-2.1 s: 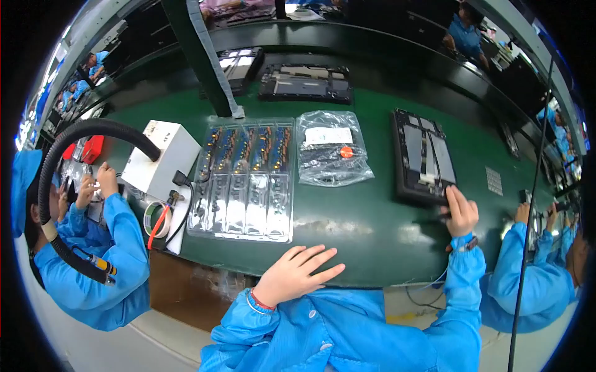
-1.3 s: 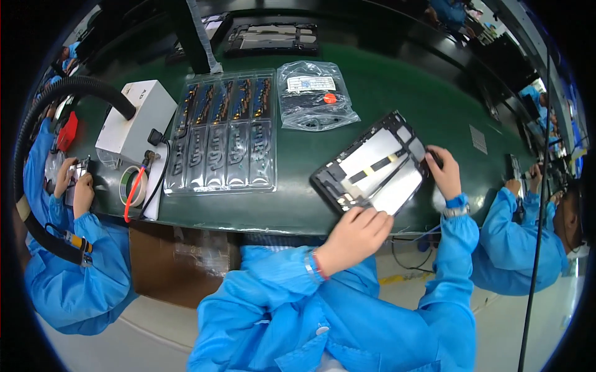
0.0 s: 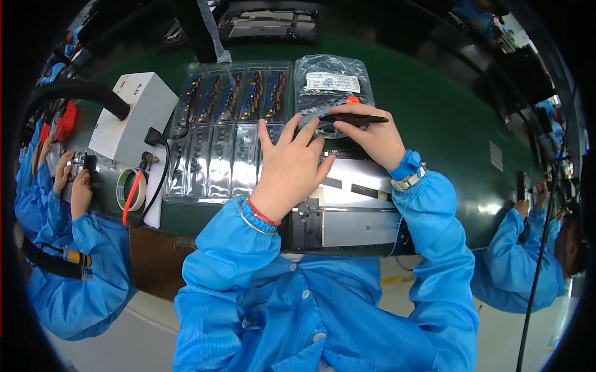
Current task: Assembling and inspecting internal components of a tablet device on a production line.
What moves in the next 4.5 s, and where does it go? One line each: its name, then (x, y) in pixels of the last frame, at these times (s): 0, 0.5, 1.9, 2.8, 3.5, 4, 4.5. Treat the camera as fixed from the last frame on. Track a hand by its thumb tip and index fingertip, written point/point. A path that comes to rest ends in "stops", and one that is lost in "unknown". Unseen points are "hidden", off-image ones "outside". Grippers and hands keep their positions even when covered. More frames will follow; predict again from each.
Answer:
open tablet assembly: (346, 199) (346, 199) (346, 199) (346, 199) (355, 198) (355, 197) (362, 197)
black tweezers: (356, 119) (348, 122) (141, 244) (414, 136) (402, 155) (409, 159) (470, 171)
left hand: (328, 157)/(317, 139) (329, 158)/(316, 141) (123, 255)/(121, 239) (354, 155)/(352, 144) (353, 167)/(365, 149) (350, 168)/(364, 130) (359, 231)/(372, 207)
right hand: (336, 126)/(330, 113) (331, 128)/(327, 118) (126, 251)/(123, 248) (394, 137)/(391, 129) (381, 159)/(379, 150) (382, 162)/(381, 151) (449, 159)/(445, 160)

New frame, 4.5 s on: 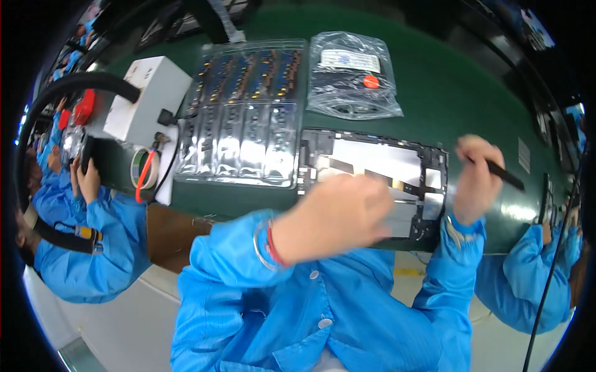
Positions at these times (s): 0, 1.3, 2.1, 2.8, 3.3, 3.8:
black tweezers: (498, 172) (432, 293) (418, 240) (366, 278) (385, 250) (359, 262)
thin black flex cable: hidden hidden (369, 177) (349, 222) (353, 191) (320, 219)
left hand: (369, 224)/(386, 199) (187, 65)/(187, 60) (353, 276)/(358, 259) (326, 231)/(339, 225) (177, 228)/(177, 224) (224, 242)/(229, 229)
right hand: (477, 155)/(472, 155) (412, 263)/(398, 250) (363, 222)/(364, 205) (343, 241)/(348, 228) (359, 232)/(359, 219) (325, 255)/(328, 241)

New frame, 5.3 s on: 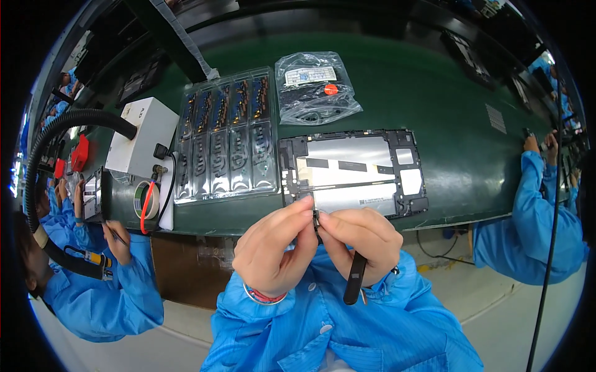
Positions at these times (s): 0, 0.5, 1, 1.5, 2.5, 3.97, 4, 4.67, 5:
black tweezers: (356, 274) (417, 255) (424, 126) (366, 158) (417, 142) (409, 156) (409, 156) (423, 147) (376, 153)
thin black flex cable: (317, 221) (385, 208) (402, 115) hidden hidden hidden hidden (366, 145) hidden
left hand: (305, 218)/(304, 208) (255, 97)/(256, 96) (322, 111)/(331, 85) (345, 145)/(348, 94) (343, 153)/(367, 124) (340, 163)/(356, 152) (341, 163)/(355, 155) (355, 214)/(373, 202) (354, 270)/(367, 268)
right hand: (315, 236)/(320, 215) (377, 210)/(383, 198) (413, 124)/(406, 109) (365, 143)/(360, 136) (414, 144)/(409, 128) (409, 144)/(409, 135) (409, 145)/(409, 135) (426, 142)/(405, 122) (380, 146)/(358, 133)

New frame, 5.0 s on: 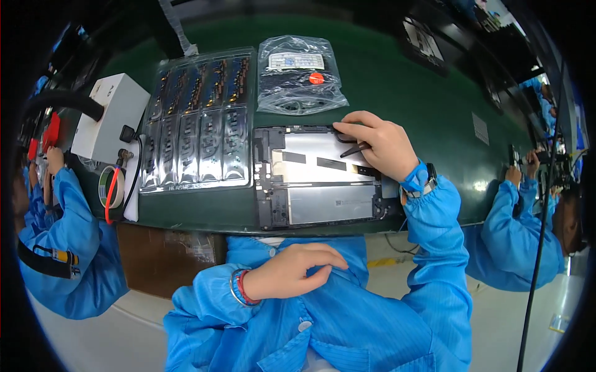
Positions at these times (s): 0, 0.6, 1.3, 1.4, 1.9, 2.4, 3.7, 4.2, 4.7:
open tablet assembly: (324, 177) (323, 177) (326, 157) (409, 105) (378, 199) (363, 197) (327, 181) (344, 173) outside
black tweezers: (356, 149) (353, 149) (392, 128) (438, 116) (428, 109) (415, 101) (368, 153) (442, 197) (372, 9)
thin black flex cable: hidden hidden hidden hidden hidden hidden (342, 138) (368, 133) hidden
left hand: (328, 270)/(340, 268) (316, 242)/(333, 223) (362, 215)/(359, 195) (386, 220)/(380, 160) (347, 250)/(396, 237) (389, 235)/(398, 206) (273, 236)/(250, 199) (273, 231)/(257, 196) (230, 105)/(245, 87)
right hand: (361, 142)/(339, 126) (362, 144)/(337, 124) (386, 131)/(368, 103) (406, 103)/(397, 75) (371, 97)/(359, 60) (411, 109)/(395, 64) (374, 149)/(352, 125) (422, 200)/(419, 174) (344, 3)/(353, 15)

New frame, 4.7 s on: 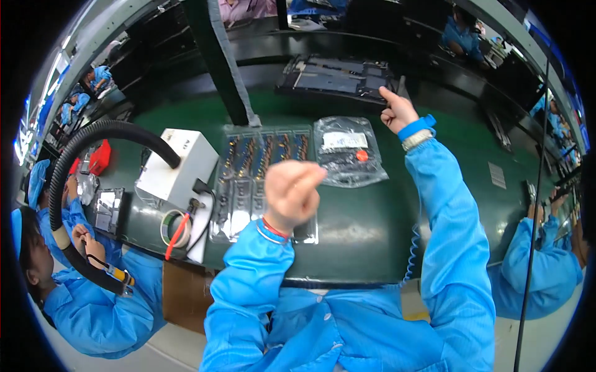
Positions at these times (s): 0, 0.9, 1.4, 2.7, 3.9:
open tablet assembly: (337, 77) (291, 86) (295, 68) stops
black tweezers: (401, 88) (391, 105) (383, 117) (343, 222) (343, 224)
left hand: (306, 180)/(322, 170) (330, 194)/(346, 184) (323, 195)/(339, 182) (391, 276)/(404, 271) (391, 277)/(404, 273)
right hand: (379, 84)/(387, 95) (332, 87)/(335, 93) (380, 136)/(375, 137) (351, 225)/(347, 218) (352, 226)/(348, 220)

